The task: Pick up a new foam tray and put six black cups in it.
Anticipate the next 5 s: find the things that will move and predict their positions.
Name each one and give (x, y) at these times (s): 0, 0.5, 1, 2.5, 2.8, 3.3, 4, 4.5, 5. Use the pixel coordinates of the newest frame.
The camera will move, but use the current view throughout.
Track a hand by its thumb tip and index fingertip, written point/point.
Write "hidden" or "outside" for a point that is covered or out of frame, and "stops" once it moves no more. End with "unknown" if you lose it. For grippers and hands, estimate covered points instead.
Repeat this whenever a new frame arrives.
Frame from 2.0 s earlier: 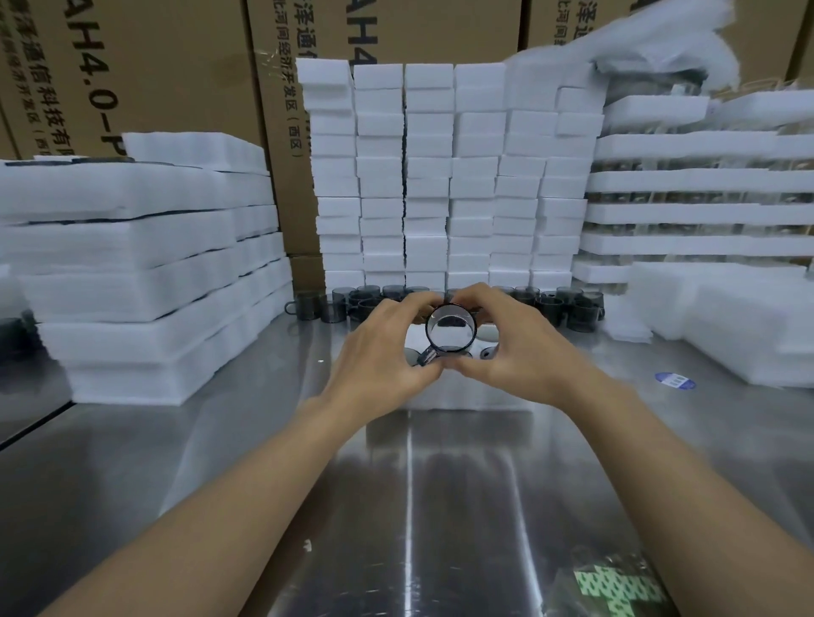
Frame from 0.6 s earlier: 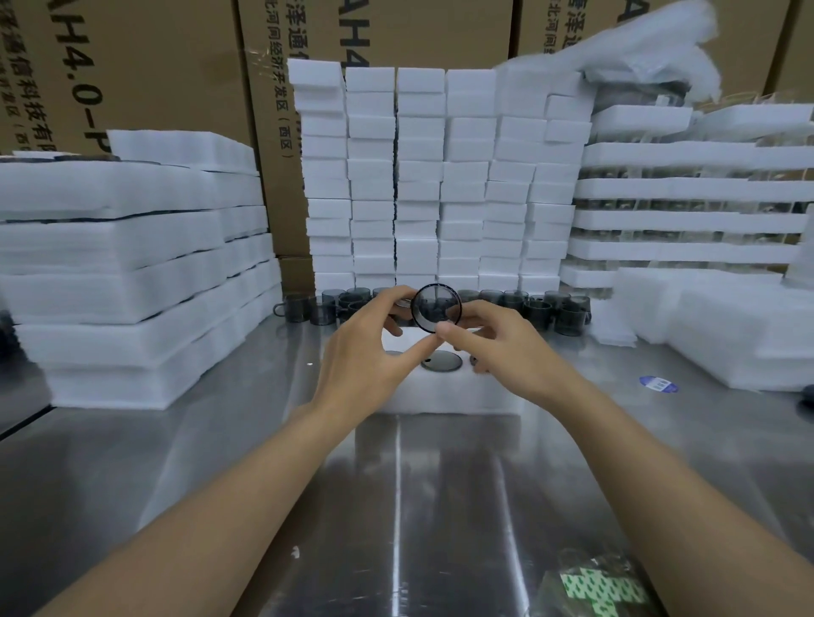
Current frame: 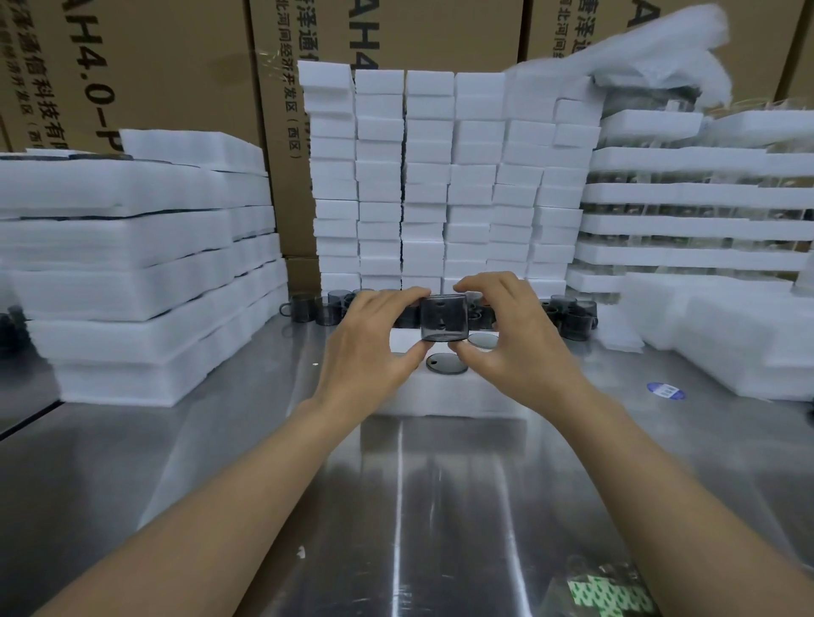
smoky black glass cup: (444, 317) (451, 320) (446, 319) (473, 326) (460, 315) (452, 315) (450, 315) (453, 316) (441, 320)
white foam tray with cups: (444, 385) (444, 385) (444, 385) (444, 357) (442, 357) (442, 357) (441, 355) (451, 353) (441, 358)
left hand: (423, 343)/(420, 289) (433, 348)/(428, 287) (433, 345)/(425, 294) (404, 388)/(396, 282) (401, 390)/(399, 282) (404, 389)/(403, 282) (406, 388)/(402, 283) (427, 327)/(377, 266) (426, 308)/(360, 269)
right hand: (457, 342)/(456, 290) (453, 349)/(456, 299) (453, 351)/(455, 290) (466, 307)/(469, 284) (458, 287)/(447, 288) (439, 301)/(444, 280) (437, 315)/(447, 284) (475, 304)/(492, 297) (461, 314)/(475, 317)

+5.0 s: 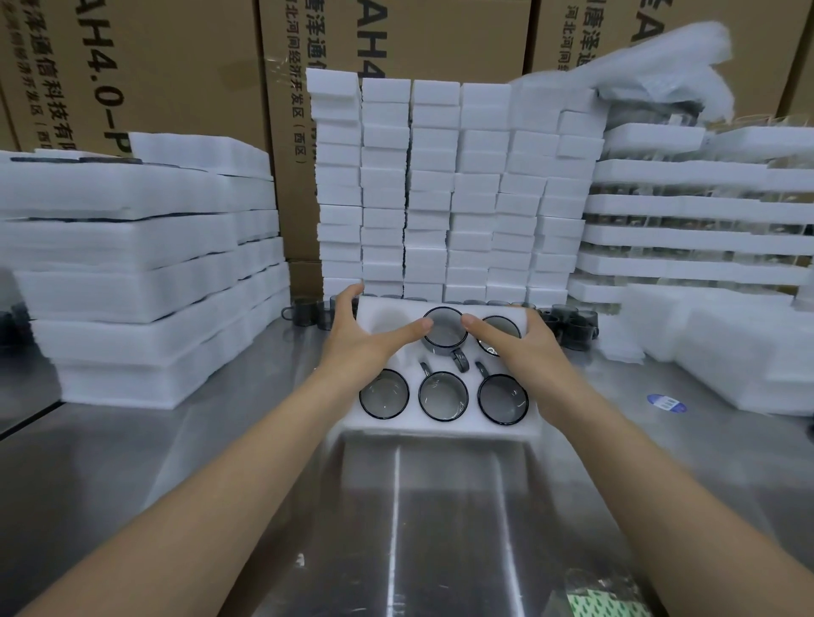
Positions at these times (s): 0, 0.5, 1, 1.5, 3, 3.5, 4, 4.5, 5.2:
smoky black glass cup: (444, 328) (441, 334) (441, 339) (440, 364) stops
white foam tray with cups: (443, 366) (441, 371) (441, 376) (443, 399) (444, 408) stops
smoky black glass cup: hidden hidden hidden (466, 332) (476, 337) (426, 331) (445, 365) (470, 355) (466, 343)
left hand: (429, 316)/(364, 275) (428, 329)/(372, 294) (431, 344)/(395, 322) (405, 351)/(378, 327) (400, 345)/(403, 338) (443, 367)/(431, 304) (445, 396)/(452, 339) (457, 380)/(467, 313) (463, 366)/(442, 340)
right hand: (463, 323)/(477, 326) (460, 336)/(472, 315) (456, 346)/(476, 324) (466, 359)/(483, 335) (480, 334)/(483, 336) (439, 353)/(436, 345) (452, 397)/(450, 336) (478, 326)/(477, 329) (461, 352)/(459, 325)

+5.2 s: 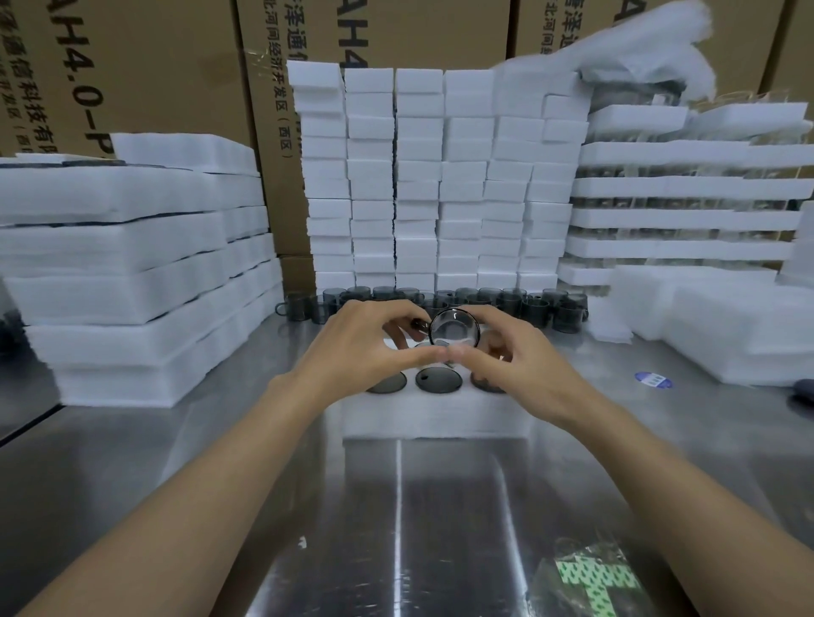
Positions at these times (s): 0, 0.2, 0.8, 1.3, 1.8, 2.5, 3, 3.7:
smoky black glass cup: (454, 329) (450, 320) (453, 323) (448, 328) (446, 331) (384, 327) (385, 341) (385, 350)
left hand: (452, 352)/(432, 328) (451, 348)/(429, 310) (432, 344)/(438, 293) (441, 358)/(450, 299) (440, 342)/(448, 292) (384, 335)/(383, 302) (383, 347)/(387, 316) (404, 343)/(398, 338)
right hand: (450, 338)/(447, 312) (447, 347)/(456, 298) (465, 351)/(467, 286) (459, 356)/(459, 305) (456, 361)/(455, 311) (466, 360)/(472, 321) (467, 360)/(470, 327) (466, 361)/(466, 336)

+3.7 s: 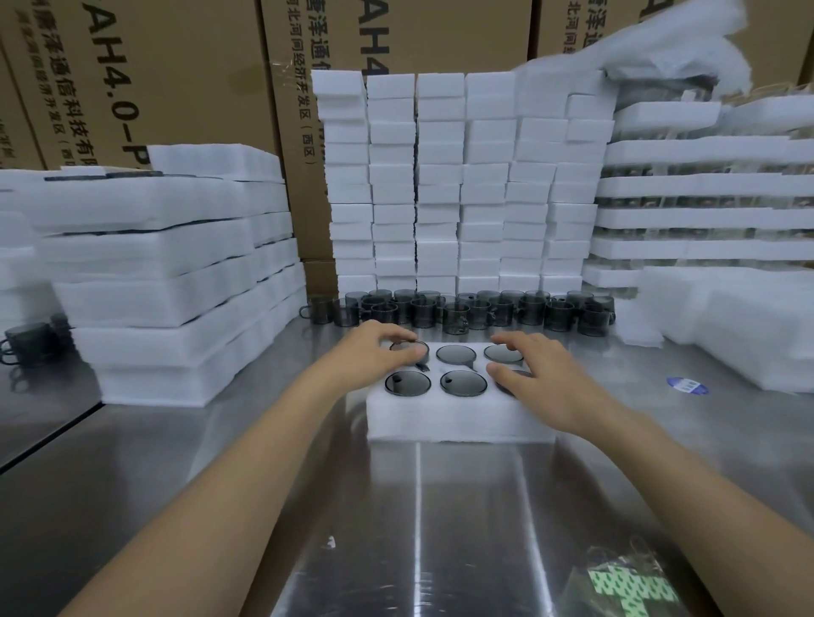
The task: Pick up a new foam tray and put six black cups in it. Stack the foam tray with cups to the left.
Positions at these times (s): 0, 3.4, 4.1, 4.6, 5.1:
white foam tray with cups: (460, 393) hidden hidden (177, 132) (177, 132)

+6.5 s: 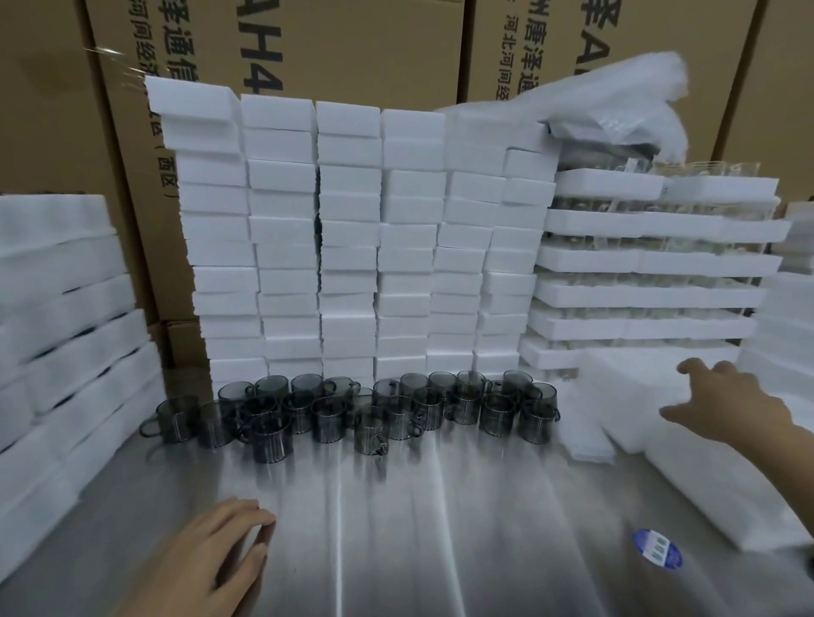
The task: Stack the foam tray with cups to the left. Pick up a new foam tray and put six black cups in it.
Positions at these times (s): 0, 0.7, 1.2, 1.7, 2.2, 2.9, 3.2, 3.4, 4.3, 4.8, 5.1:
white foam tray: (750, 439) (615, 499) outside (381, 561) (366, 582) stops
smoky black glass cup: (178, 420) (178, 420) (178, 420) (178, 420) (178, 420) (164, 436) (220, 455) (336, 498) (368, 608) outside outside
left hand: (269, 530)/(282, 505) (272, 532)/(284, 503) (205, 504)/(220, 513) (281, 533)/(283, 502) (188, 455)/(190, 428) (170, 447)/(156, 445) (249, 483)/(216, 411) (333, 538)/(324, 458) outside/(356, 564) outside outside
right hand: (658, 405)/(682, 367) (541, 457)/(504, 386) (305, 531)/(318, 440) (456, 505)/(460, 473) (483, 507)/(487, 519) (480, 510)/(489, 526) (482, 521)/(485, 516) (482, 533)/(489, 541) (493, 549)/(491, 553) (511, 556)/(501, 540) outside

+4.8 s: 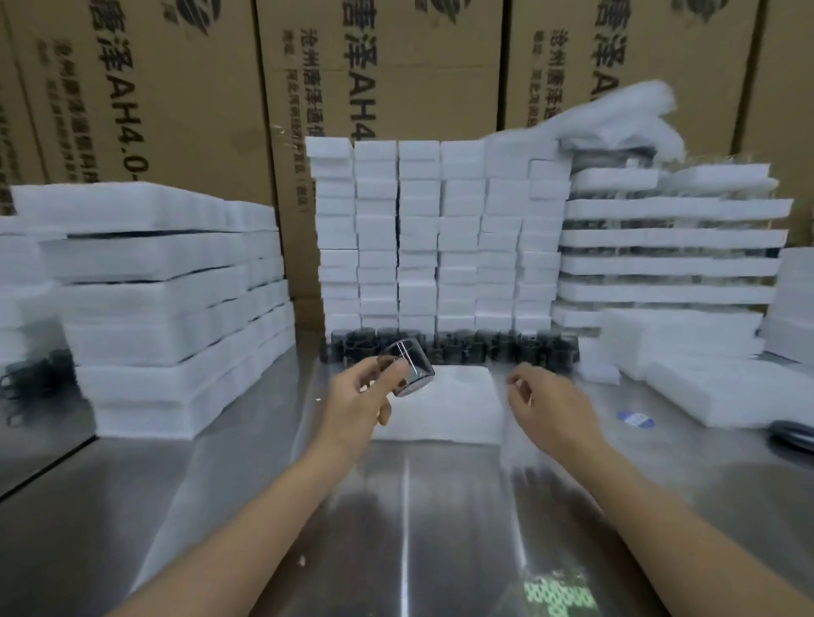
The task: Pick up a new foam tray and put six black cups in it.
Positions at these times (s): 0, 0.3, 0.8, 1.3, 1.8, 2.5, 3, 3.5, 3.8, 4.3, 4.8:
white foam tray: (439, 403) (439, 403) (439, 403) (439, 403) (439, 403) (439, 403) (439, 403) (439, 403) (439, 403) (439, 403) (431, 389)
smoky black glass cup: (408, 366) (426, 394) (432, 404) (445, 384) (426, 388) (434, 385) (439, 397) (434, 412) (434, 406) (456, 390) (516, 365)
left hand: (411, 360)/(405, 374) (411, 352)/(424, 397) (407, 377)/(393, 428) (440, 411)/(429, 367) (438, 416)/(430, 348) (427, 407)/(422, 343) (429, 407)/(437, 353) (409, 403)/(422, 363) (408, 414)/(425, 372) (413, 395)/(411, 354) (385, 419)/(368, 353)
right hand: (513, 384)/(509, 381) (422, 411)/(427, 352) (422, 416)/(435, 371) (436, 409)/(463, 373) (440, 408)/(443, 356) (437, 405)/(449, 355) (441, 407)/(443, 362) (429, 431)/(434, 386) (427, 429)/(437, 390) (451, 391)/(472, 395) (498, 368)/(515, 357)

